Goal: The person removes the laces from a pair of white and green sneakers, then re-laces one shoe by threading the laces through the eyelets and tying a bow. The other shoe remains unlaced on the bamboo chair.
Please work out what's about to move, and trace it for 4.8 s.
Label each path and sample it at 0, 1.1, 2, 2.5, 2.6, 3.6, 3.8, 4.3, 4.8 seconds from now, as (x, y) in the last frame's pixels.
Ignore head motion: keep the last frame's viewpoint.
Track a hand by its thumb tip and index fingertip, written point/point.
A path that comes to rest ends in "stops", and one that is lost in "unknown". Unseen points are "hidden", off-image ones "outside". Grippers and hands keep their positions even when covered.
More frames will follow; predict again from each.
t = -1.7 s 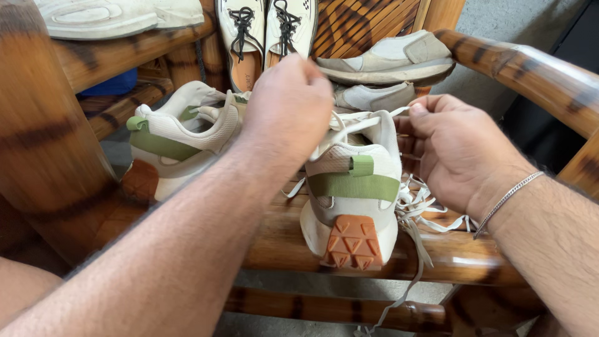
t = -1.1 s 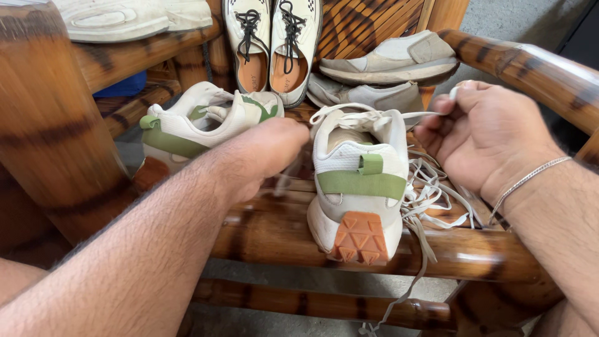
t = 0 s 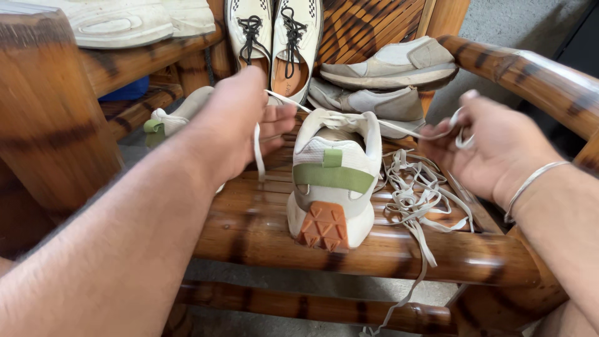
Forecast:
white and green sneaker: (333, 178) (359, 212) (338, 214) (342, 212) (341, 215) (341, 194) (358, 217) (391, 240) (354, 222)
white shoelace: (339, 120) (339, 136) (333, 144) (335, 140) (331, 148) (353, 109) (360, 137) (355, 144) (360, 128)
left hand: (255, 87)/(270, 102) (316, 106)/(312, 145) (296, 91)/(295, 95) (335, 104)/(320, 117) (337, 142)/(327, 156) (323, 108)/(330, 88) (341, 131)/(337, 139) (339, 149)/(339, 146) (333, 113)/(332, 112)
right hand: (467, 92)/(459, 113) (377, 106)/(363, 139) (386, 110)/(375, 131) (361, 125)/(352, 134) (357, 135)/(350, 153) (385, 112)/(378, 120) (374, 137)/(370, 147) (356, 143)/(355, 152) (388, 118)/(383, 123)

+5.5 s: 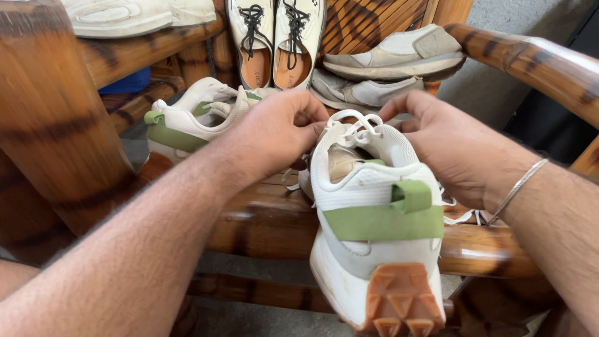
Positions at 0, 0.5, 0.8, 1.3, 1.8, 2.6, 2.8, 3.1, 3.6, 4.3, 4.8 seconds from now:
white and green sneaker: (374, 220) (380, 222) (368, 218) (367, 214) (366, 216) (348, 207) (348, 207) (349, 209) (355, 205) (385, 206) (358, 200)
white shoelace: (356, 127) (355, 128) (357, 124) (365, 118) (366, 118) (357, 124) (357, 124) (358, 125) (363, 117) (353, 119) (360, 107)
left hand: (335, 126)/(330, 127) (327, 127)/(327, 127) (328, 112)/(330, 117) (334, 99)/(335, 102) (326, 103)/(329, 98) (333, 119)/(325, 115) (342, 125)/(338, 137) (346, 132)/(342, 130) (336, 99)/(333, 106) (333, 129)/(341, 128) (325, 96)/(321, 102)
right hand: (367, 140)/(369, 130) (372, 135)/(372, 139) (380, 134)/(371, 136) (401, 118)/(392, 117) (402, 104)/(394, 110) (383, 129)/(377, 131) (372, 137)/(367, 142) (374, 127)/(370, 139) (394, 110)/(383, 125) (373, 125)/(364, 130) (396, 95)/(392, 102)

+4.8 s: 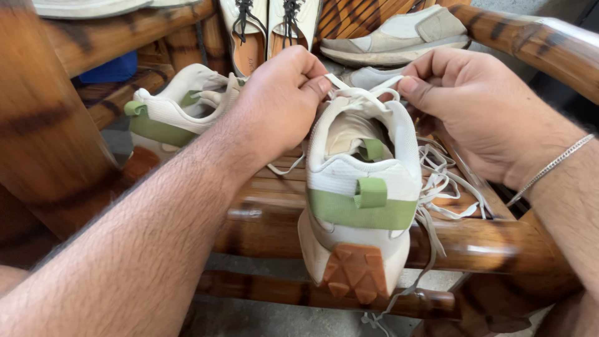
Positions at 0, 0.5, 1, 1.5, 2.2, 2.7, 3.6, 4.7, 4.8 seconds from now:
white and green sneaker: (359, 195) (370, 193) (363, 192) (364, 198) (363, 196) (360, 187) (364, 187) (347, 191) (351, 178)
white shoelace: (361, 95) (355, 97) (355, 102) (363, 105) (354, 103) (358, 100) (364, 100) (346, 102) (345, 103)
left hand: (324, 83)/(320, 89) (313, 78)/(307, 73) (316, 95)/(312, 109) (326, 116)/(333, 107) (326, 95)/(325, 101) (310, 85)/(311, 88) (325, 107)/(329, 111) (306, 96)/(314, 101) (294, 107)/(289, 113)
right hand: (401, 80)/(396, 88) (403, 83)/(396, 89) (388, 117)/(379, 108) (391, 112)/(395, 100) (393, 109)/(378, 114) (411, 79)/(403, 86) (422, 102)/(401, 103) (407, 100)/(397, 110) (419, 97)/(412, 113)

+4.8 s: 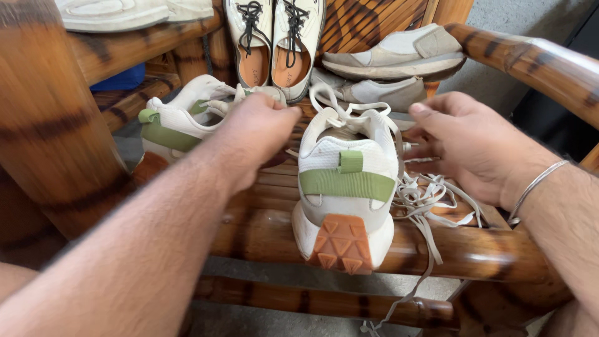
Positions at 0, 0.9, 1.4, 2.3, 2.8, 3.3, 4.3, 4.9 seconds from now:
white and green sneaker: (346, 189) (346, 189) (355, 167) (361, 185) (359, 187) (365, 200) (369, 196) (364, 190)
white shoelace: (344, 110) (351, 102) (357, 106) (353, 114) (353, 115) (365, 74) (359, 89) (357, 98)
left hand: (296, 114)/(291, 119) (196, 44)/(216, 42) (329, 103)/(308, 116) (326, 71)/(337, 102) (319, 61)/(338, 76) (384, 91)/(373, 120) (363, 83)/(361, 89) (354, 75)/(354, 76)
right hand: (413, 105)/(407, 120) (471, 119)/(457, 125) (392, 95)/(404, 124) (431, 58)/(414, 82) (419, 73)/(394, 97) (369, 7)/(358, 40) (394, 78)/(382, 105) (380, 103)/(368, 103)

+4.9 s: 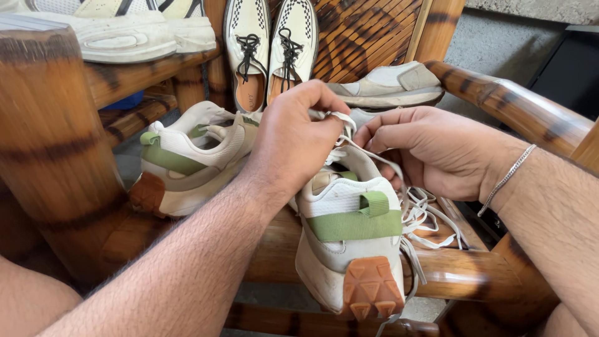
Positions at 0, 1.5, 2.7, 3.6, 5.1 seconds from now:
white and green sneaker: (350, 227) (349, 223) (342, 242) (338, 234) (334, 231)
white shoelace: (346, 136) (346, 131) (366, 137) (348, 147) (348, 142)
left hand: (343, 116)/(343, 116) (316, 99)/(334, 119) (368, 131)/(355, 143) (350, 129)/(354, 123) (326, 116)/(327, 126)
right hand: (367, 141)/(356, 140) (399, 90)/(391, 112) (389, 74)/(381, 87) (363, 119)/(348, 124) (368, 126)/(353, 134)

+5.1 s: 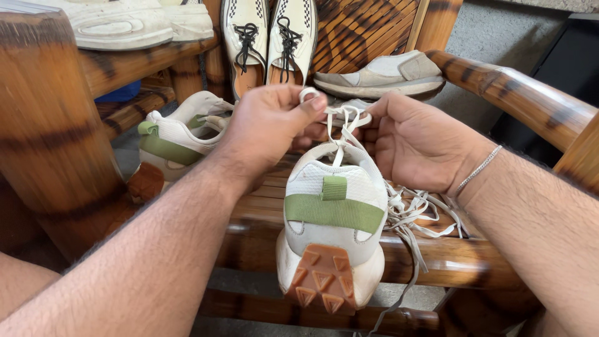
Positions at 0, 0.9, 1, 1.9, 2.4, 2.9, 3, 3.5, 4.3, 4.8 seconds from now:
white and green sneaker: (332, 220) (320, 204) (318, 203) (317, 206) (309, 179) (286, 157) (275, 155) (237, 124) (200, 114) (200, 114)
white and green sneaker: (180, 140) (180, 140) (180, 140) (189, 127) (225, 116) (263, 44) (262, 18) outside outside (420, 27)
white shoelace: (343, 124) (335, 132) (333, 130) (305, 79) stops
tangled white shoelace: (412, 213) (412, 213) (412, 213) (412, 213) (412, 213) (412, 213) (412, 213) (412, 213) (392, 181) (427, 204)
left hand: (321, 101)/(323, 113) (283, 113)/(295, 129) (280, 115)/(291, 132) (259, 124)/(250, 111) (211, 138)/(211, 129) (237, 73)/(250, 51) (227, 52)/(248, 26) outside (318, 22)/(337, 15) (409, 101)/(417, 76)
right hand: (364, 112)/(350, 120) (383, 123)/(386, 133) (383, 125)/(391, 135) (347, 157)/(368, 175) (332, 125)/(339, 121) (277, 197)/(311, 148) (264, 193)/(297, 139) (221, 167)/(251, 129) (394, 182)/(378, 176) (427, 78)/(381, 99)

